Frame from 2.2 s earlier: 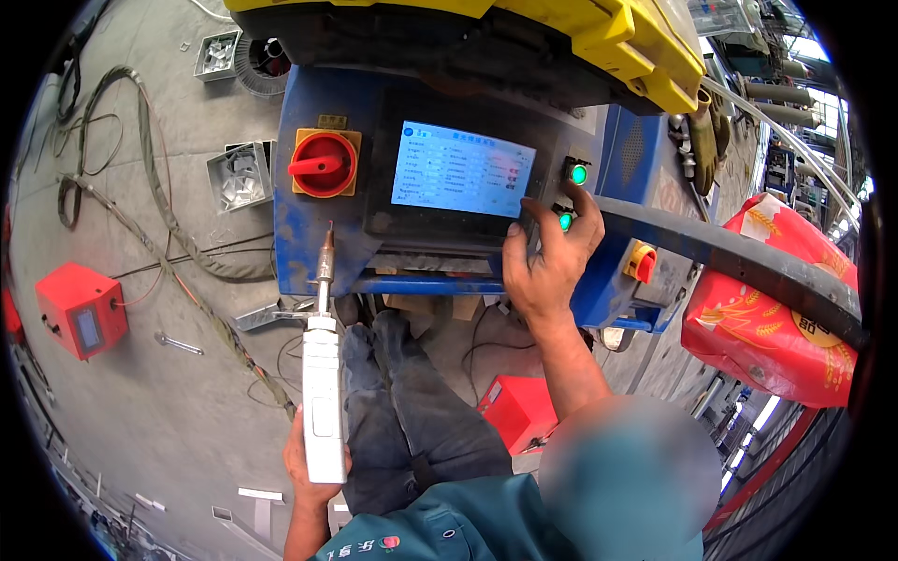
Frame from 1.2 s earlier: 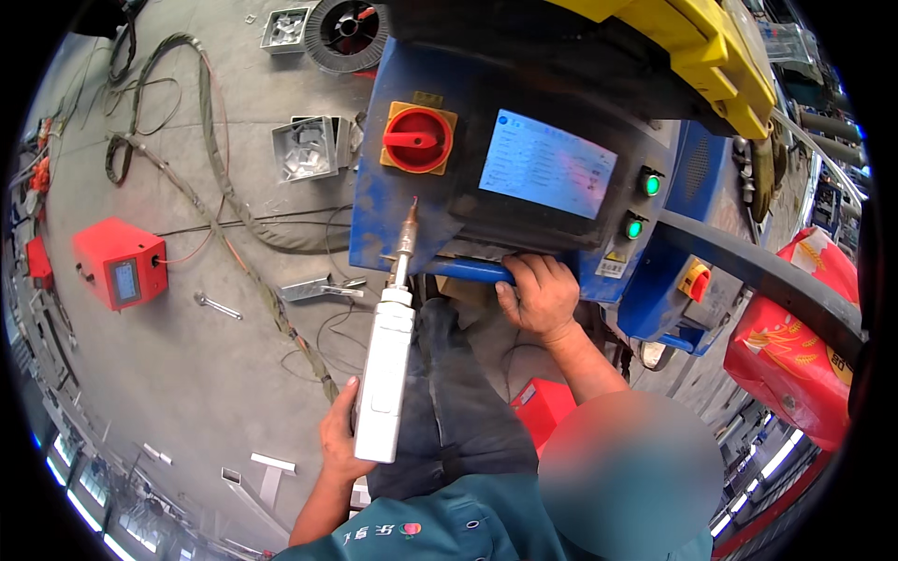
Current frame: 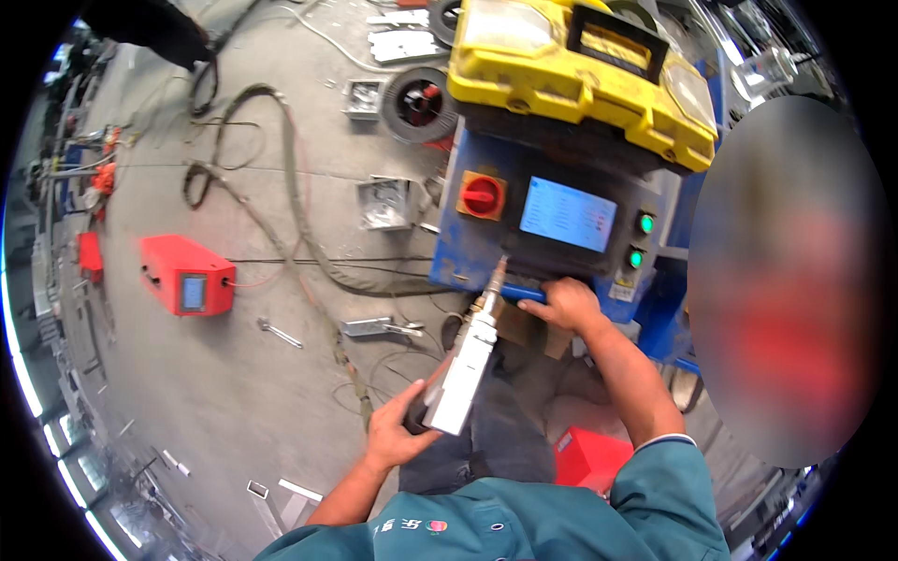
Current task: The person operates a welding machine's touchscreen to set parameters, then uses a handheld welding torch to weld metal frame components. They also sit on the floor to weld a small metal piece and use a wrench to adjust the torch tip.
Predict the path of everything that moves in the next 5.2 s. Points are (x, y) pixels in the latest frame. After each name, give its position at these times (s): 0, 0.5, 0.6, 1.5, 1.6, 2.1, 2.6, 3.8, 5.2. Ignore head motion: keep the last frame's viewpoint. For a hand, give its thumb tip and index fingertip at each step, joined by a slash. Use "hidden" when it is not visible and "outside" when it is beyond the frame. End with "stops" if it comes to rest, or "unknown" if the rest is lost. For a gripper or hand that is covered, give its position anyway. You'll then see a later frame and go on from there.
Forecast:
silver handheld welding torch: (469, 359) (586, 341) (544, 321) (434, 320) (435, 320) (436, 322) (441, 333) (463, 338) hidden
left hand: (441, 431)/(420, 383) (526, 435)/(512, 364) (506, 422)/(484, 353) (443, 400)/(411, 369) (446, 401)/(412, 368) (446, 403)/(413, 363) (446, 409)/(414, 371) (454, 412)/(429, 369) unknown

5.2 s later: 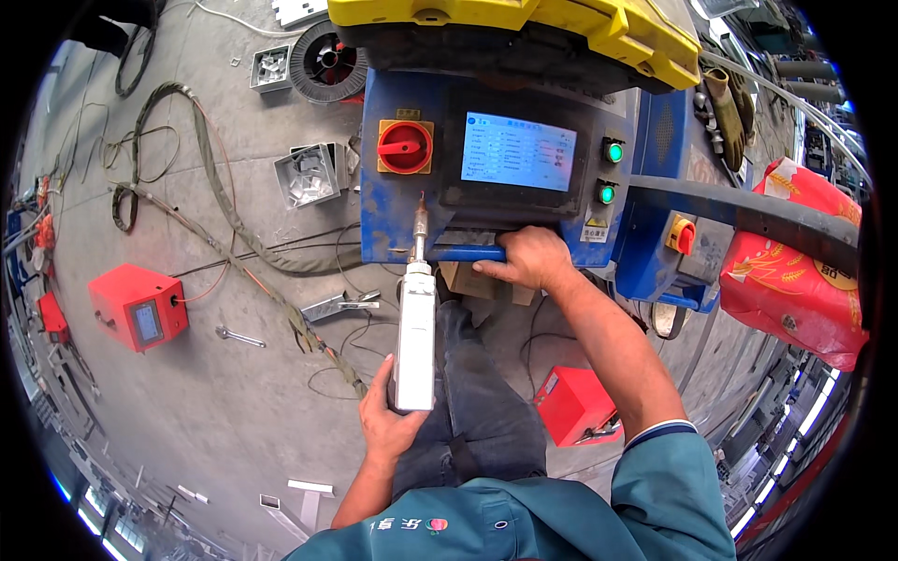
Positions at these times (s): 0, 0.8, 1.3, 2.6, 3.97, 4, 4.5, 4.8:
silver handheld welding torch: hidden (413, 322) (395, 328) (411, 346) (400, 350) stops
right hand: (480, 268)/(511, 256) (479, 268)/(512, 257) (513, 248)/(534, 222) (533, 215)/(576, 188) (510, 178)/(536, 151) (510, 177)/(536, 150) (522, 192)/(551, 170) (526, 200)/(556, 179)

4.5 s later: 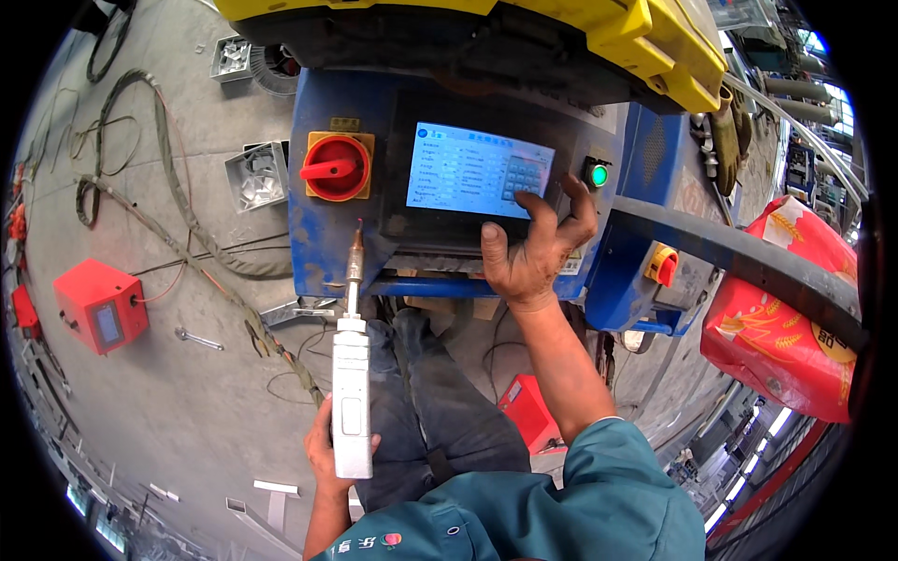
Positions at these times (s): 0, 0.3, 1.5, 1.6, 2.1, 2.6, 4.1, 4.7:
right hand: (482, 221)/(519, 194) (487, 228)/(524, 203) (483, 226)/(513, 199) (484, 226)/(513, 201) (484, 228)/(517, 201) (484, 226)/(520, 200) (487, 227)/(533, 196) (495, 220)/(535, 204)

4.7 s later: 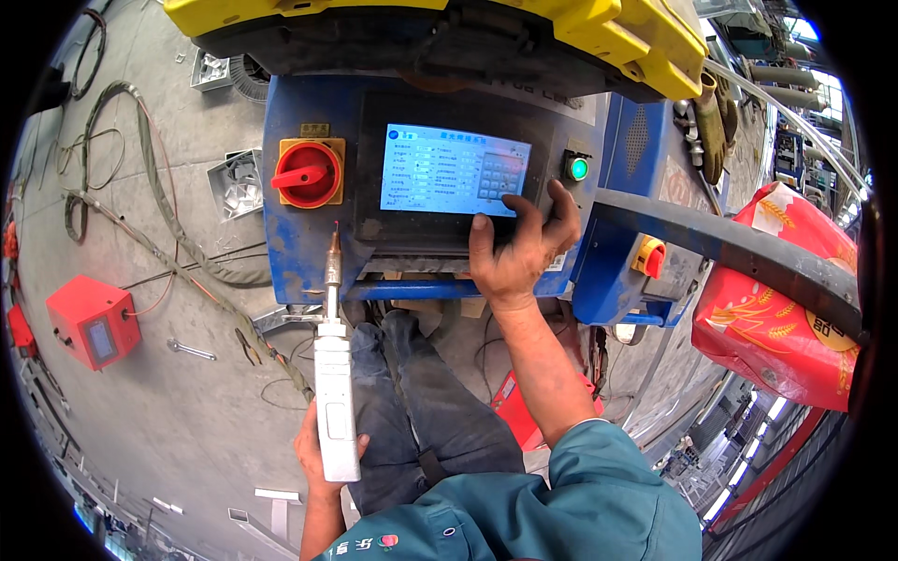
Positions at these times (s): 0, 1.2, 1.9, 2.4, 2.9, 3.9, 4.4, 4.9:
left hand: (364, 440)/(320, 406) (366, 437)/(337, 419) (366, 435)/(330, 405) (363, 437)/(325, 404) (366, 437)/(333, 407) (363, 439)/(321, 401) stops
right hand: (475, 218)/(515, 200) (493, 224)/(530, 209) (491, 222)/(526, 207) (486, 221)/(523, 203) (482, 220)/(518, 197) (446, 195)/(476, 169) (464, 216)/(500, 192) (464, 224)/(499, 199)

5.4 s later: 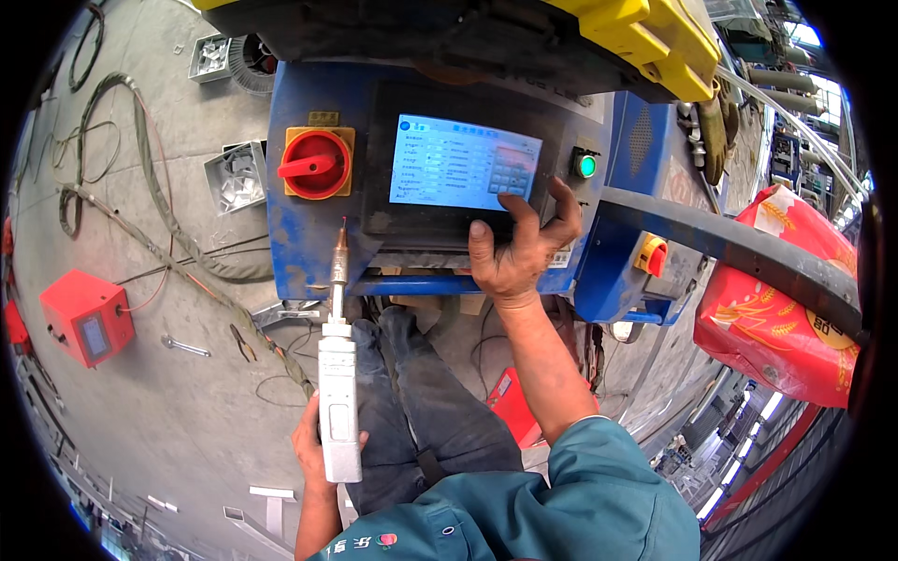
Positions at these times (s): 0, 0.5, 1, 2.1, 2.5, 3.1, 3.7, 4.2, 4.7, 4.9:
silver handheld welding torch: (337, 381) (336, 380) (335, 379) (334, 376) (342, 376) (353, 368) (369, 409) (498, 533) (267, 364) (275, 350)
left hand: (366, 436)/(321, 398) (365, 435)/(321, 397) (363, 435)/(320, 399) (359, 440)/(315, 401) (353, 439)/(318, 408) (360, 433)/(315, 395) (371, 488)/(315, 447) outside/(422, 556) (281, 471)/(269, 423) (277, 451)/(263, 402)
right hand: (473, 219)/(508, 195) (494, 220)/(529, 198) (496, 208)/(529, 197) (515, 205)/(533, 200) (447, 275)/(460, 264) (427, 263)/(449, 264) (428, 239)/(445, 243) (411, 231)/(420, 233) (448, 231)/(452, 241) (449, 234)/(453, 245)

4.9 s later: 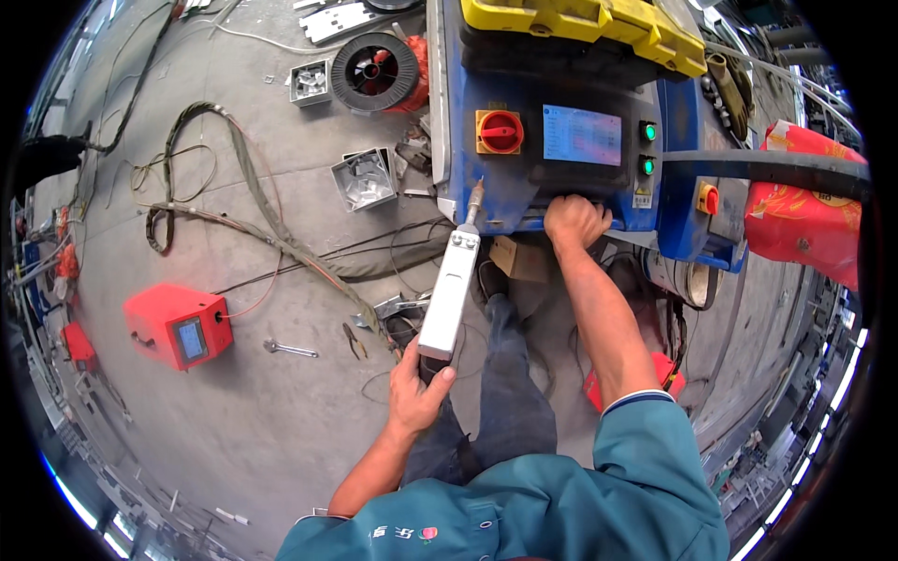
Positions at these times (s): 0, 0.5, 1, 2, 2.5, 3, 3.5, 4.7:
silver handheld welding torch: (452, 282) (452, 283) (391, 259) (416, 218) (451, 225) (464, 224) (460, 234) (484, 304)
left hand: (452, 370)/(431, 337) (453, 365)/(427, 332) (373, 345)/(400, 318) (445, 307)/(419, 281) (441, 324)/(418, 275) (451, 325)/(430, 273) (446, 328)/(423, 279) (465, 375)/(442, 327)

